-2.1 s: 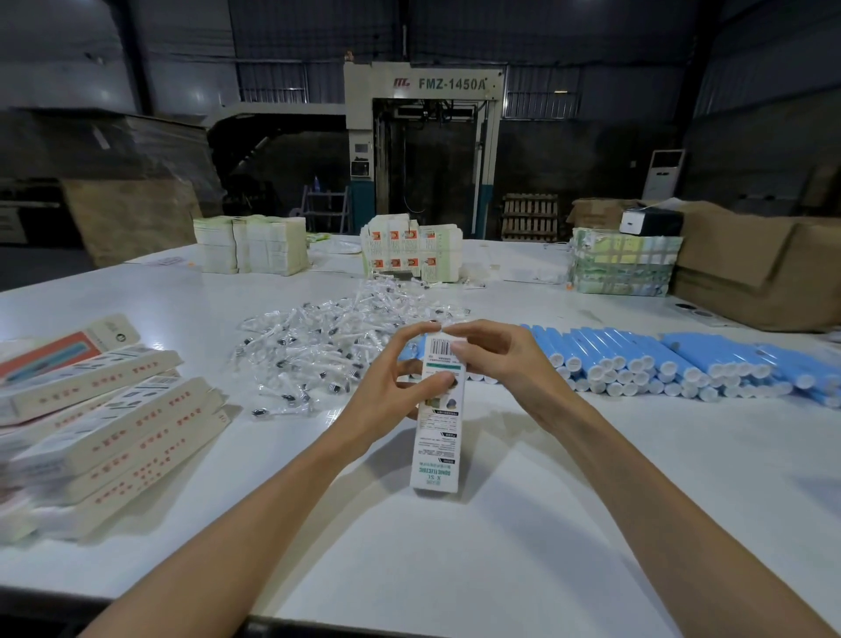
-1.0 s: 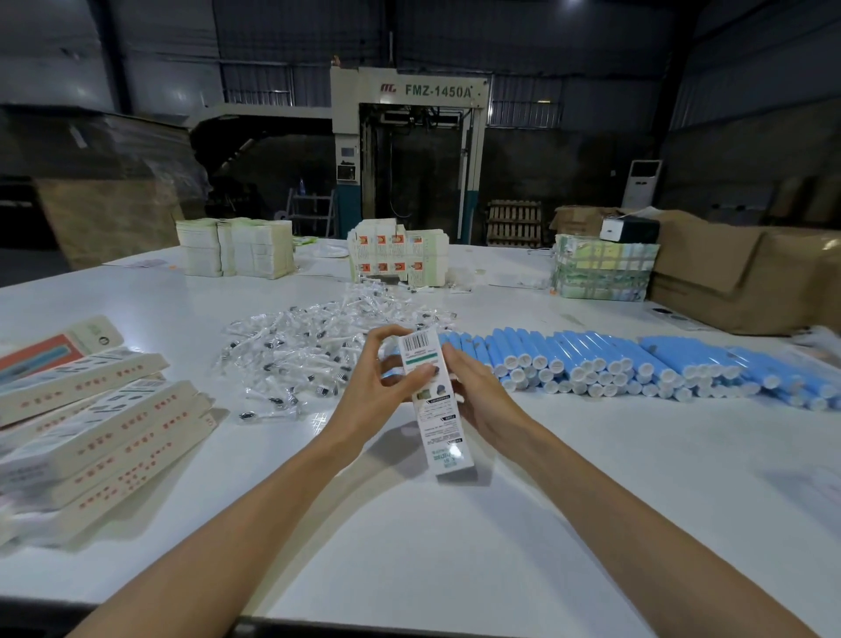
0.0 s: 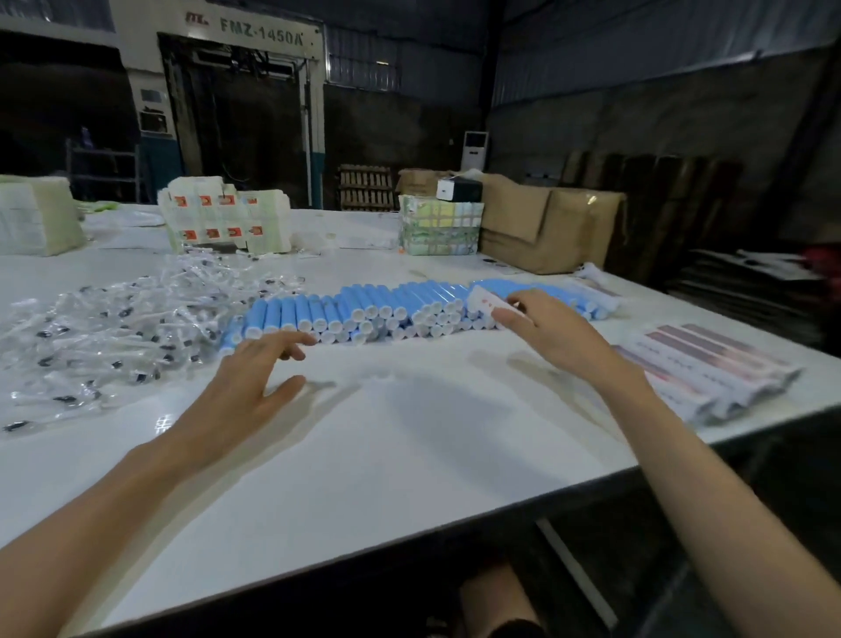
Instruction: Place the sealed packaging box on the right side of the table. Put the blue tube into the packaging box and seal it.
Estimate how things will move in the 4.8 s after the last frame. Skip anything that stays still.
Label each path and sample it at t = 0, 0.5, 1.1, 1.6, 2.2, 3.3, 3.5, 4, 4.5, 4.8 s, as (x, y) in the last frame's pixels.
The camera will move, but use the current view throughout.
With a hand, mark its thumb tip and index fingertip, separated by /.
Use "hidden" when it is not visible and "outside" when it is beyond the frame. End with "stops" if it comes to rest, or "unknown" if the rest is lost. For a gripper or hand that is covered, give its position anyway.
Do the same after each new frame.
white printed packaging box: (506, 313) (680, 369) (679, 366) hidden hidden hidden hidden hidden hidden hidden
white printed packaging box: outside outside outside outside outside (170, 332) (220, 338) (224, 347) (228, 345) (230, 349)
blue tube: hidden hidden hidden hidden hidden hidden hidden (364, 302) (345, 276) (293, 190)
left hand: (301, 379)/(309, 341) (297, 385)/(314, 363) (294, 376)/(307, 363) (259, 368)/(268, 365) outside (195, 312)/(175, 295) (255, 320)/(226, 305) (233, 325)/(242, 313) (254, 328)/(253, 314) (258, 327)/(256, 313)
right hand: (496, 305)/(503, 311) (627, 350)/(653, 338) (477, 300)/(481, 316) (282, 344)/(290, 364) (275, 349)/(282, 372) (296, 331)/(299, 351) (344, 295)/(339, 295) (356, 304)/(355, 299) (340, 283)/(355, 255) (288, 210)/(275, 202)

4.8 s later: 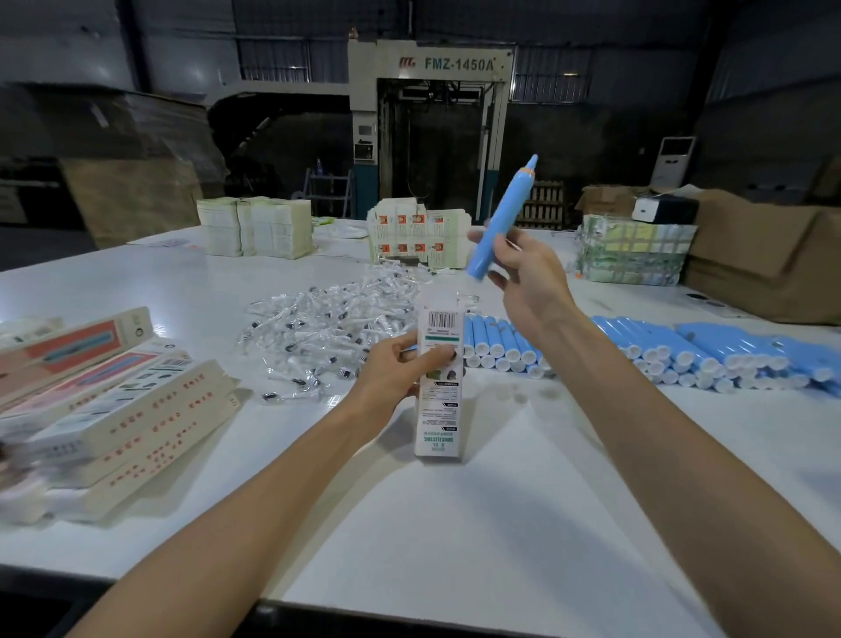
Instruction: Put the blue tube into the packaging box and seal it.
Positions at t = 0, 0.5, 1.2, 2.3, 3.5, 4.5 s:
white printed packaging box: (440, 378) (439, 383) (383, 358) (416, 367) (444, 375) (449, 381)
blue tube: (502, 218) (476, 264) hidden hidden hidden hidden
left hand: (450, 350)/(449, 335) (452, 351)/(452, 339) (388, 325)/(384, 322) (428, 339)/(420, 327) (454, 345)/(451, 327) (461, 347)/(440, 303)
right hand: (494, 238)/(483, 230) (461, 273)/(492, 232) (454, 311)/(451, 304) (482, 258)/(492, 243) (464, 328)/(469, 294) (466, 331)/(458, 312)

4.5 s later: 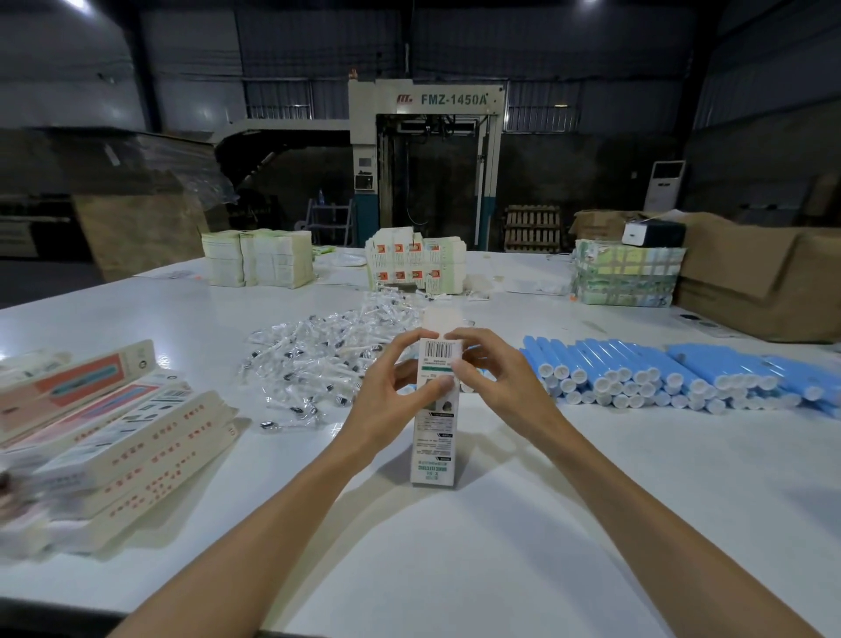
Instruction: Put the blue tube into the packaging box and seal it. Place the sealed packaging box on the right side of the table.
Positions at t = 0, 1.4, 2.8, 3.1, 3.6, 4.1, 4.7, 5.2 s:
white printed packaging box: (436, 408) (439, 412) (449, 431) (446, 434) (445, 445) (454, 418) (631, 371) outside
left hand: (450, 374)/(430, 332) (455, 379)/(426, 320) (451, 370)/(438, 348) (452, 371)/(439, 345) (443, 364)/(440, 361) (432, 355)/(428, 349) (455, 408)/(465, 388) (457, 427)/(472, 428)
right hand: (455, 359)/(447, 340) (455, 336)/(436, 333) (459, 348)/(451, 345) (458, 355)/(451, 349) (455, 360)/(447, 358) (455, 353)/(431, 362) (619, 363)/(626, 368) outside

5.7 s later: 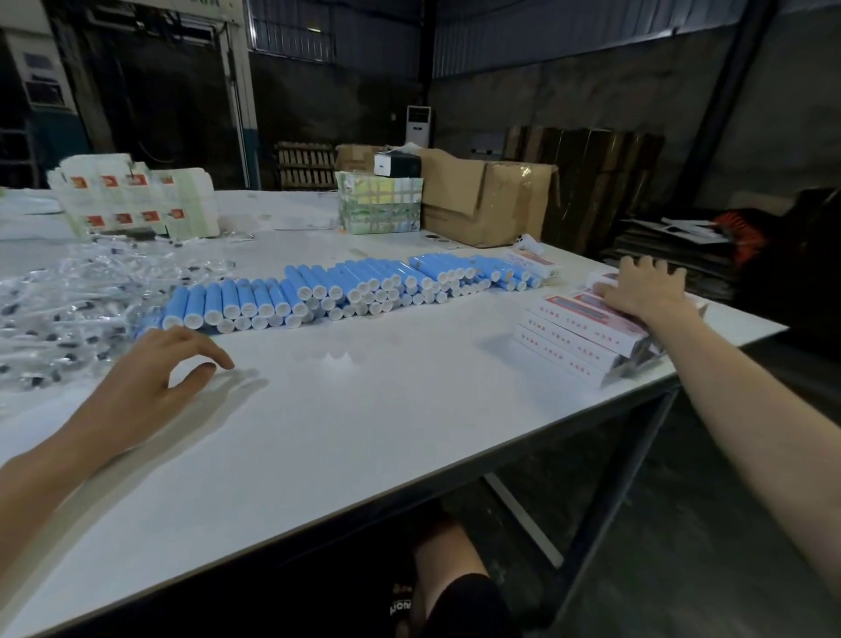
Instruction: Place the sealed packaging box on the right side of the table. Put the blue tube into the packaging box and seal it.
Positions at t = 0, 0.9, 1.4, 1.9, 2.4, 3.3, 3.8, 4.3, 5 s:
white packaging box with red panel: outside outside outside outside outside (186, 330) (140, 322) (138, 324) (151, 338)
blue tube: hidden hidden hidden hidden hidden hidden (311, 283) (275, 264) (196, 224)
left hand: (207, 373)/(226, 372) (143, 356)/(166, 350) outside outside outside (198, 319)/(203, 314) (163, 309)/(149, 302) (171, 314)/(165, 297) (186, 320)/(185, 304)
right hand: (601, 287)/(631, 268) (184, 313)/(199, 332) (176, 347)/(189, 360) (179, 340)/(190, 357) (163, 342)/(173, 363) (254, 262)/(266, 270) (299, 287)/(294, 276) (277, 275)/(282, 267) (180, 233)/(210, 166)

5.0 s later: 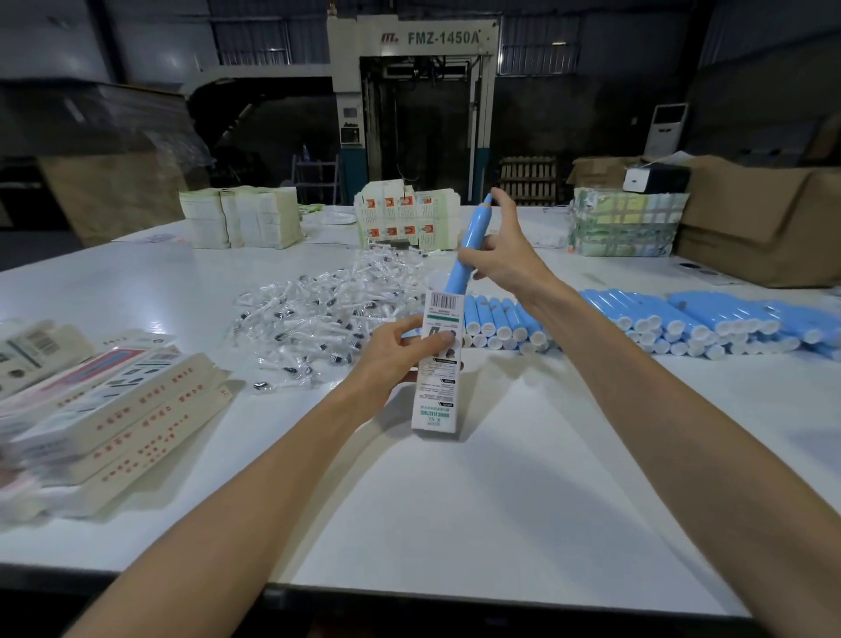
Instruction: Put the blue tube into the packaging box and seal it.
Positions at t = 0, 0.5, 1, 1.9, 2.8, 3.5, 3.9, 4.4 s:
white packaging box with red panel: (439, 358) (422, 349) (329, 327) (401, 328) (459, 362) (462, 353) (464, 359) (473, 381)
brush head in clear wrapper: hidden hidden (375, 329) (468, 286) (466, 278) hidden hidden hidden
left hand: (449, 336)/(448, 320) (434, 325)/(434, 313) (323, 301)/(321, 306) (402, 320)/(406, 304) (468, 350)/(469, 327) (468, 343)/(435, 280) (469, 343)/(448, 284) (480, 357)/(466, 302)
right hand: (456, 256)/(489, 194) (441, 281)/(442, 272) (378, 316)/(373, 316) (487, 287)/(472, 285) (461, 278)/(464, 279) (465, 312)/(471, 276) (469, 315)/(469, 298) (499, 295)/(490, 291)

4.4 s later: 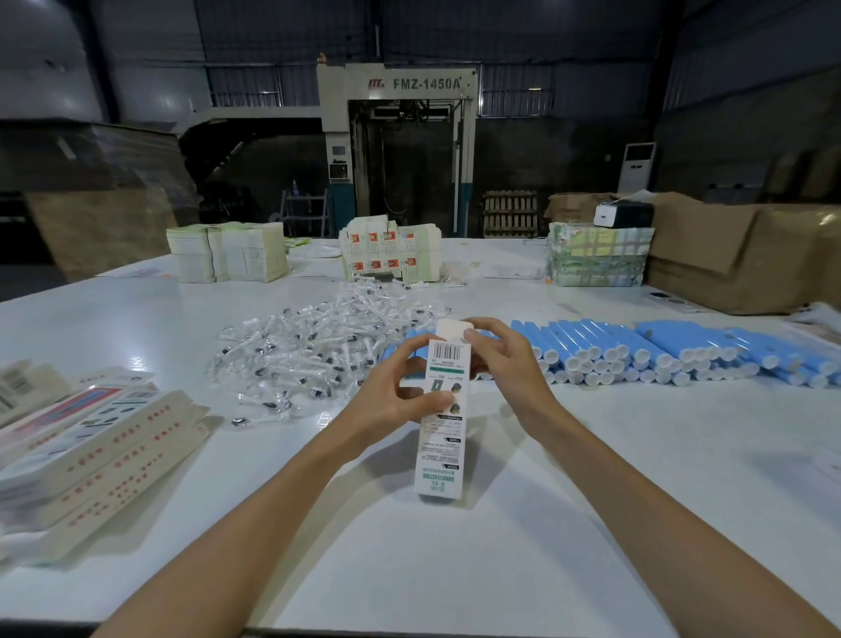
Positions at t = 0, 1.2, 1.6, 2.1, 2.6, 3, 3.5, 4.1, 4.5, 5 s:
white packaging box with red panel: (444, 413) (443, 417) (446, 427) (448, 425) (446, 422) (442, 431) (441, 429) (436, 427) (434, 428) (450, 402)
left hand: (452, 390)/(439, 336) (453, 397)/(431, 326) (455, 404)/(437, 337) (458, 398)/(439, 341) (453, 393)/(434, 342) (444, 373)/(432, 355) (447, 375)/(434, 350) (431, 349)/(427, 336) (430, 350)/(428, 341) (422, 348)/(420, 342)
right hand: (470, 330)/(462, 325) (457, 330)/(456, 338) (463, 345)/(459, 351) (459, 339)/(455, 345) (447, 344)/(442, 340) (442, 353)/(433, 347) (445, 358)/(446, 356) (441, 350)/(444, 344) (440, 350)/(441, 346) (453, 343)/(417, 363)

